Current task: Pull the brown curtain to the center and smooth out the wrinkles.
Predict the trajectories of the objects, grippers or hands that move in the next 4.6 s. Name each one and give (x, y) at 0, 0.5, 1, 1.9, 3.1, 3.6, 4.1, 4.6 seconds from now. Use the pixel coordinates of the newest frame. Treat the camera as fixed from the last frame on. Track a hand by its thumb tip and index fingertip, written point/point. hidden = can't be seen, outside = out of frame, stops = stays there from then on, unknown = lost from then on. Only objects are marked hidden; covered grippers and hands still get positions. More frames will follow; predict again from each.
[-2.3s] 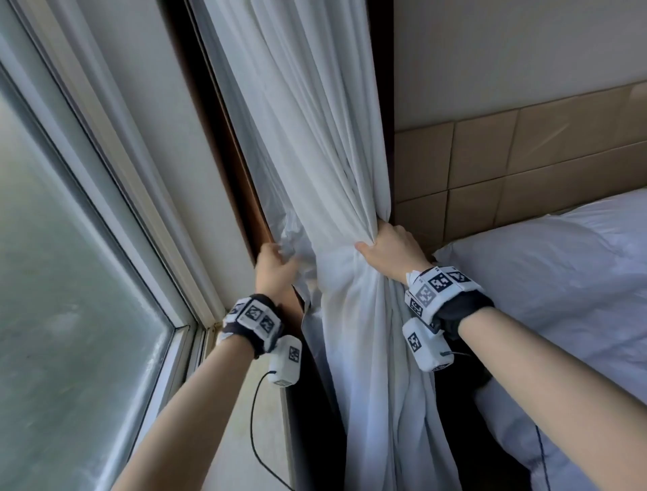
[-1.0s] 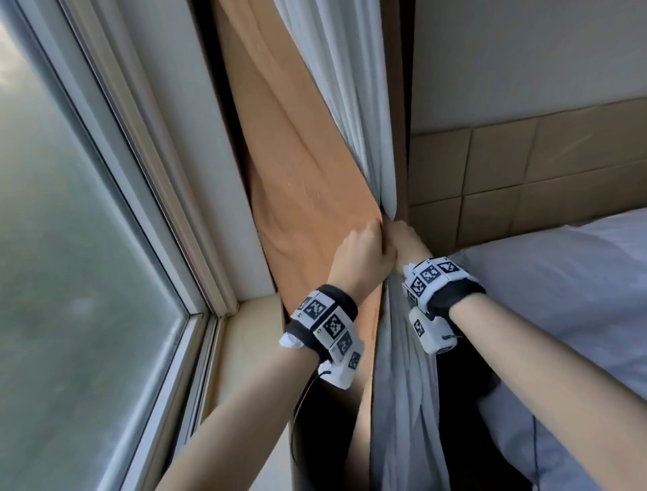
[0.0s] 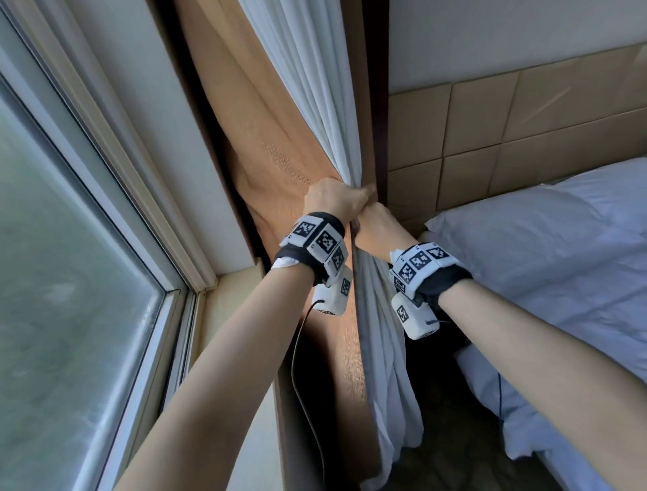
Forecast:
white sheer curtain: (344, 157) (316, 157) (276, 160) (266, 167) (245, 162) (256, 166) (269, 163) (256, 170)
brown curtain: (288, 177) (349, 178) (327, 179) (325, 192) (316, 188) (315, 187) (330, 180) (318, 206)
left hand: (377, 180)/(351, 199) (329, 190)/(323, 197) (303, 198)/(295, 191) (288, 206)/(286, 205) (274, 221)/(278, 208) (277, 224)/(282, 217) (322, 198)/(306, 188) (281, 206)/(278, 189)
right hand: (362, 226)/(362, 233) (342, 230)/(330, 233) (312, 252)/(315, 233) (314, 279)/(331, 260) (336, 213)/(353, 185) (329, 245)/(318, 215) (317, 253)/(301, 221) (353, 236)/(344, 212)

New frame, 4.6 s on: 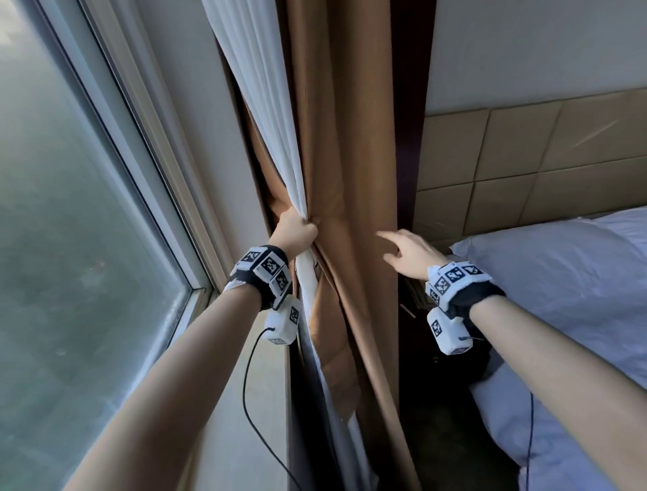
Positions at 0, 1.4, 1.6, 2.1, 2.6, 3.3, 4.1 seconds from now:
white sheer curtain: (293, 182) (302, 189) (308, 188) (290, 193) (294, 192) (284, 190) (293, 187)
brown curtain: (349, 223) (345, 213) (349, 207) (340, 222) (340, 215) (351, 212) (345, 198)
left hand: (313, 219)/(311, 202) (332, 240)/(332, 225) (354, 219)/(337, 208) (311, 225)/(303, 215) (321, 222)/(310, 217) (313, 225)/(299, 224) (335, 209)/(313, 211)
right hand: (380, 254)/(373, 230) (338, 275)/(334, 251) (342, 282)/(334, 262) (377, 256)/(351, 245) (366, 208)/(381, 169) (387, 219)/(392, 222) (331, 256)/(328, 256)

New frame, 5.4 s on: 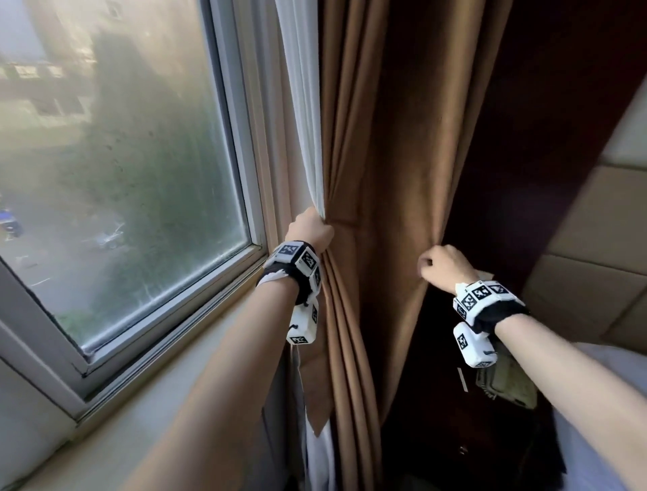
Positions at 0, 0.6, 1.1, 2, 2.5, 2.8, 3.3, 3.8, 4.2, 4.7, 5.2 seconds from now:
white sheer curtain: (314, 182) (341, 191) (337, 191) (328, 189) (323, 185) (329, 183) (324, 188) (324, 193) stops
brown curtain: (376, 223) (389, 235) (384, 228) (376, 229) (376, 232) (383, 233) (380, 230) (377, 239) (383, 241) (370, 239) (375, 225)
left hand: (324, 228)/(324, 223) (349, 237)/(350, 235) (368, 239)/(351, 227) (336, 232)/(333, 223) (337, 234)/(338, 223) (349, 259)/(354, 240) (343, 236)/(339, 235) (337, 235)/(335, 229) (337, 232)/(333, 226) (340, 241)/(341, 232) (375, 243)/(356, 227)
right hand: (427, 269)/(423, 280) (367, 284)/(371, 300) (341, 294)/(350, 302) (413, 233)/(399, 233) (387, 289)/(370, 286) (357, 297)/(349, 302) (364, 308)/(353, 312) (431, 249)/(454, 217) (436, 250)/(444, 256) (384, 293)/(393, 293) (342, 279)/(348, 274)

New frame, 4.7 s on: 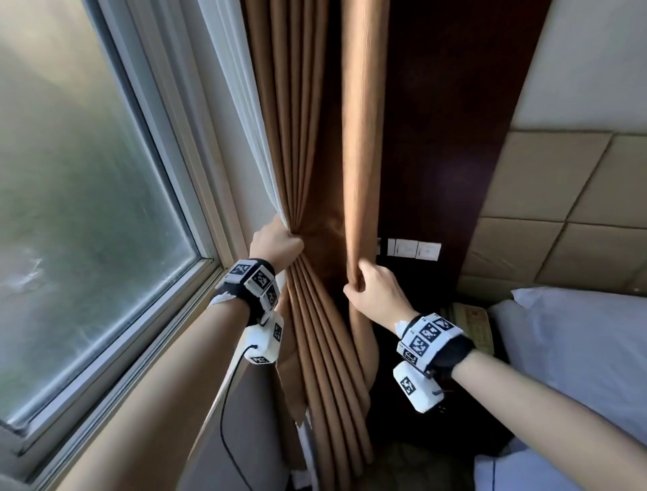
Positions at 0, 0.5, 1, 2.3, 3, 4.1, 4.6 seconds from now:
white sheer curtain: (273, 192) (273, 193) (229, 181) (235, 178) (250, 168) (230, 185) (231, 181)
brown curtain: (326, 233) (328, 218) (302, 224) (307, 218) (322, 210) (298, 217) (305, 223)
left hand: (295, 240)/(295, 230) (331, 237)/(309, 223) (257, 242)/(254, 228) (264, 238)/(257, 223) (325, 244)/(291, 227) (257, 235)/(252, 226) (263, 235)/(256, 226)
right hand: (348, 284)/(357, 282) (304, 278)/(309, 272) (359, 287)/(345, 273) (366, 266)/(368, 266) (308, 296)/(301, 297) (350, 213)/(379, 189) (377, 250)/(375, 242)

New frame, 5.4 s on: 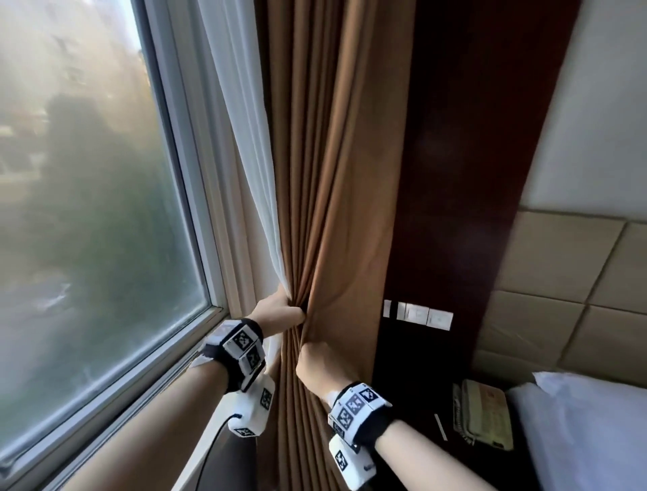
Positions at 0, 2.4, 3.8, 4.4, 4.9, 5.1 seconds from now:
white sheer curtain: (269, 223) (256, 239) (271, 236) (264, 237) (258, 238) (238, 235)
brown curtain: (332, 258) (322, 288) (317, 280) (323, 285) (327, 288) (343, 281)
left hand: (301, 319)/(295, 295) (293, 309)/(286, 288) (291, 307)/(290, 296) unknown
right hand: (310, 353)/(310, 358) (376, 280)/(367, 282) unknown

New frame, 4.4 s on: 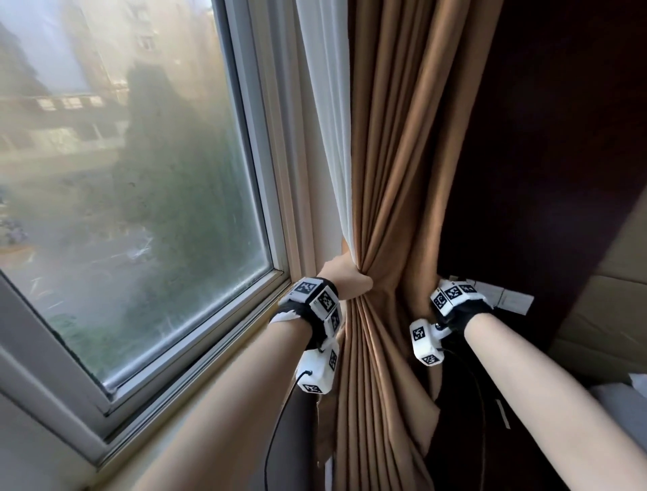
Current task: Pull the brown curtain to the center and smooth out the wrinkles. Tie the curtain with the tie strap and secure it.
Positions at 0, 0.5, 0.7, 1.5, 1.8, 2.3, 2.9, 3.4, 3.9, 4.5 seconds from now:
white sheer curtain: (332, 201) (326, 201) (305, 198) (354, 196) (343, 207) (339, 213) (332, 198) (357, 199) (350, 201) (357, 200)
brown curtain: (394, 256) (397, 260) (417, 254) (396, 251) (385, 263) (378, 259) (386, 248) (396, 254) (390, 259) (395, 254)
brown fabric tie strap: (327, 420) (327, 420) (327, 420) (327, 420) (327, 420) (327, 420) (327, 420) (327, 420) (346, 364) (402, 348)

